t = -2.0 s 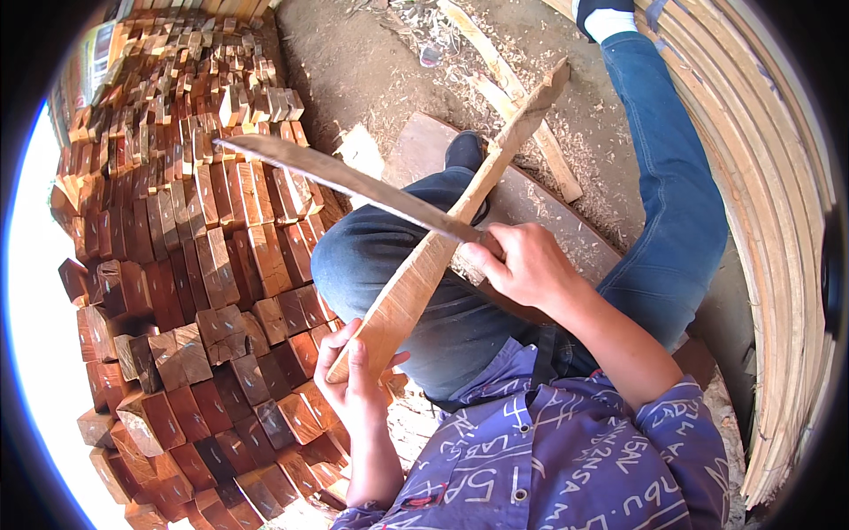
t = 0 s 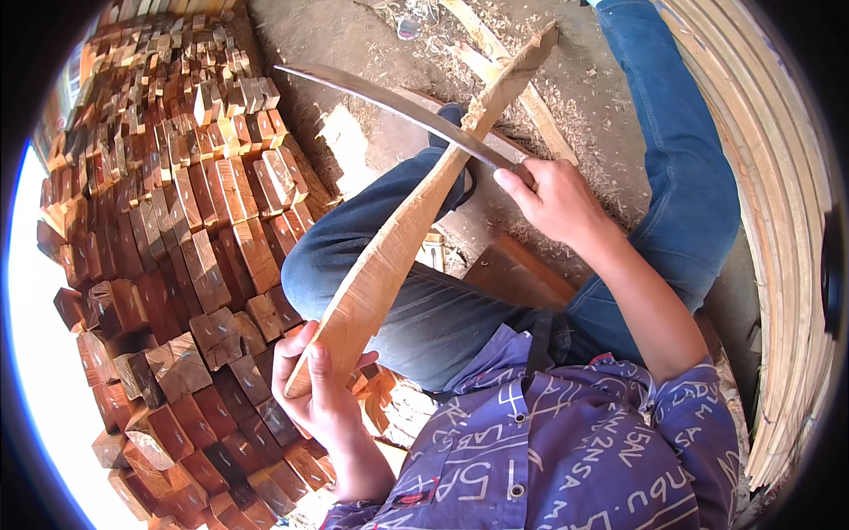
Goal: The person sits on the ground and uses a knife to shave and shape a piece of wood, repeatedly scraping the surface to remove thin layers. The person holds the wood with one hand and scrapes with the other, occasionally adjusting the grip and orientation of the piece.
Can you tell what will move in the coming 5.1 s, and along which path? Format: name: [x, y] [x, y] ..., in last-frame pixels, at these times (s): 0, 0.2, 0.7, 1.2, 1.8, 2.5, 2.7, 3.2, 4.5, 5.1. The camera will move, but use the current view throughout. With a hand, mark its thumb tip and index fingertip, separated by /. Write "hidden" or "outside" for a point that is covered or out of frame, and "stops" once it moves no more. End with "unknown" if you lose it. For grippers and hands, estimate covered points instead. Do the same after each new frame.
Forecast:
long knife with wooden handle: [424, 119] [396, 138] [392, 135] [391, 134] [377, 166] [491, 82] [421, 143] [394, 157] [420, 122] [408, 118]
long paddle-shaped piece of wood: [431, 192] [431, 192] [427, 187] [413, 187] [423, 202] [467, 181] [447, 171] [432, 153] [410, 160] [419, 157]
left hand: [312, 346]/[314, 329] [312, 347]/[307, 331] [320, 340]/[311, 334] [303, 327]/[299, 320] [347, 343]/[327, 339] [398, 376]/[398, 375] [379, 370]/[377, 367] [347, 348]/[342, 350] [333, 320]/[324, 321] [327, 324]/[320, 323]
right hand: [493, 178]/[522, 190] [487, 177]/[521, 182] [492, 170]/[527, 174] [492, 169]/[524, 167] [489, 209]/[498, 198] [562, 167]/[571, 172] [521, 209]/[537, 211] [516, 203]/[523, 198] [513, 184]/[523, 178] [501, 182]/[507, 173]

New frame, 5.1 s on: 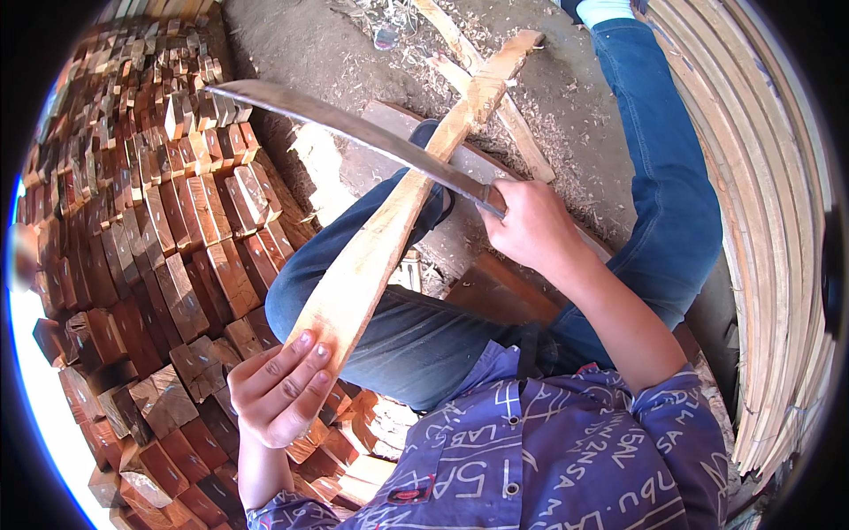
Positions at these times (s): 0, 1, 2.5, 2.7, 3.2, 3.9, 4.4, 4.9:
long knife with wooden handle: [391, 146] [396, 124] [655, 305] [623, 293] [616, 271] [626, 275] [637, 289] [684, 304]
long paddle-shaped piece of wood: [409, 196] [370, 162] [347, 141] [327, 131] [318, 103] [286, 101] [280, 116] [288, 155]
left hand: [323, 374]/[317, 376] [258, 335]/[246, 329] unknown
right hand: [488, 214]/[493, 204] [471, 193]/[483, 188] [623, 374]/[628, 383] [604, 365]/[613, 371] [599, 352]/[609, 355] [604, 353]/[613, 356] [612, 356]/[623, 360] [646, 362]/[650, 373]

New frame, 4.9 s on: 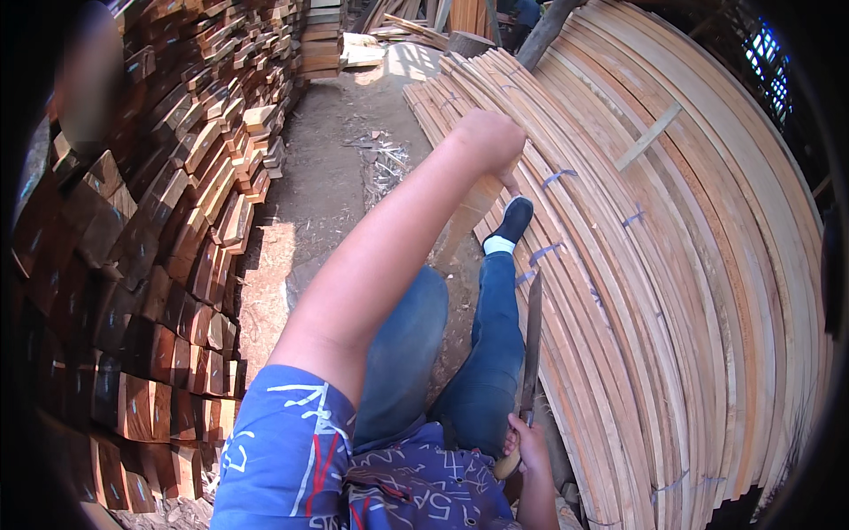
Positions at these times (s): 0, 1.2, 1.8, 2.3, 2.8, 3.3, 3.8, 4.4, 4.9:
long knife with wooden handle: [531, 371] [543, 340] [532, 340] [527, 337] [447, 240] [450, 233] [453, 242] [437, 241] [443, 240]
long paddle-shaped piece of wood: [464, 219] [491, 199] [511, 188] [493, 196] [506, 211] [525, 238] [524, 258] [513, 263] [514, 257]
left hand: [510, 199]/[491, 154] [514, 171]/[486, 139] [499, 165]/[508, 156] [472, 194]/[467, 182] [475, 225]/[480, 217] [512, 274]/[506, 248] [511, 303]/[511, 295] [502, 312]/[506, 306] [504, 303]/[509, 297]
right hand: [511, 414]/[514, 428] [514, 395]/[522, 399] [507, 384]/[515, 385] [502, 385]/[511, 388] [454, 298]/[457, 306] [448, 294]/[447, 306] [459, 315]/[460, 326] [458, 320]/[458, 326] [455, 312]/[457, 321]

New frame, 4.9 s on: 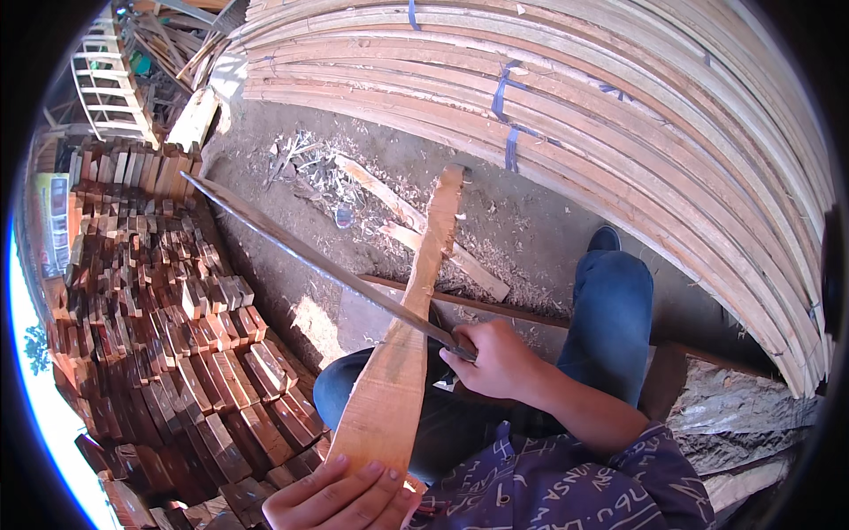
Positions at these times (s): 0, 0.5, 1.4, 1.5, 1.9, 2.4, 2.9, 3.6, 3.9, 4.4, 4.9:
long knife with wooden handle: [358, 286] [386, 276] [595, 315] [594, 328] [591, 377] [501, 334] [477, 273] [442, 250] [474, 259] [477, 264] [509, 271]
long paddle-shaped piece of wood: [411, 315] [404, 336] [309, 400] [318, 415] [323, 434] [314, 452] [294, 390] [323, 334] [317, 332] [348, 327] [337, 312]
left hand: [414, 493]/[409, 493] [400, 485]/[391, 470] [228, 383]/[238, 367] [228, 392]/[240, 377] [251, 414]/[258, 398] [290, 401]/[296, 398] [296, 391]/[297, 393] [283, 394]/[291, 402] [285, 391]/[290, 407] [302, 394]/[308, 408] [360, 373]/[342, 372]
right hand: [448, 352]/[461, 351] [467, 323]/[478, 320] [579, 394]/[590, 396] [583, 406]/[594, 406] [579, 436]/[591, 439] [525, 400]/[540, 401] [498, 330]/[513, 337] [465, 289]/[477, 296] [490, 292]/[500, 296] [491, 291]/[506, 295] [513, 294]/[524, 299]

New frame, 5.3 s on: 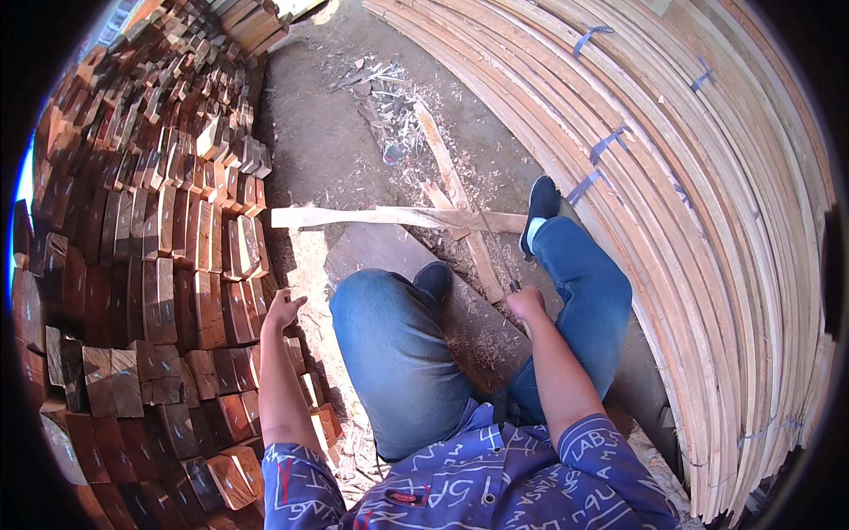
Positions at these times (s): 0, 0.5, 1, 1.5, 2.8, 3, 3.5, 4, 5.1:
long knife with wooden handle: [504, 265] [524, 292] [529, 293] [506, 266] [486, 243] [491, 253] [490, 239] [486, 224] [493, 253]
long paddle-shaped piece of wood: [395, 216] [393, 205] [389, 244] [394, 274] [379, 256] stops
left hand: [305, 298]/[287, 291] [339, 239]/[344, 218] [346, 268]/[347, 254] [359, 298]/[348, 284] [429, 346]/[455, 313] [432, 355]/[466, 319] [432, 353]/[465, 319] [437, 350]/[462, 322] [376, 253]/[369, 264]
right hand: [511, 300]/[514, 306] [523, 318]/[528, 321] [530, 321]/[534, 325] [509, 307]/[513, 309] [497, 252]/[507, 281] [501, 267]/[515, 288] [503, 279]/[511, 284] [497, 271]/[505, 277] [501, 293]/[512, 302]

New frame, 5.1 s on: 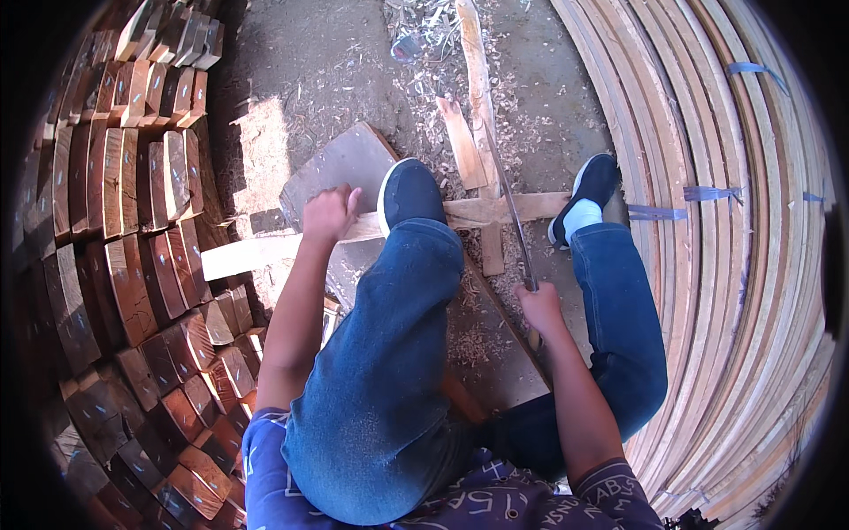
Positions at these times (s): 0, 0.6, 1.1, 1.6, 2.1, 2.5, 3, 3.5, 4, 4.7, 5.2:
long knife with wooden handle: [517, 232] [528, 232] [538, 195] [527, 182] [532, 180] [530, 223] [525, 219] [524, 227] [552, 261] [556, 234] [561, 223]
long paddle-shaped piece of wood: [371, 225] [374, 225] [370, 224] [367, 226] [361, 227] [362, 229] [356, 231] [353, 234] [363, 232] [371, 234] [375, 234]
left hand: [357, 191]/[345, 200] [377, 235]/[350, 226] [377, 241]/[347, 231] [378, 242]/[349, 233] [379, 243]/[349, 233] [378, 244]/[350, 232] [379, 245]/[353, 232] [378, 244]/[352, 231] [380, 241]/[355, 226] [376, 233]/[346, 219] [374, 241]/[345, 224]
right hand: [513, 288]/[523, 305] [519, 281]/[527, 290] [527, 267]/[528, 278] [534, 242]/[534, 257] [550, 227]/[550, 242] [555, 245]/[558, 270] [554, 252]/[559, 273] [547, 252]/[555, 269] [557, 272]/[555, 288] [563, 264]/[550, 280] [576, 247]/[558, 263]

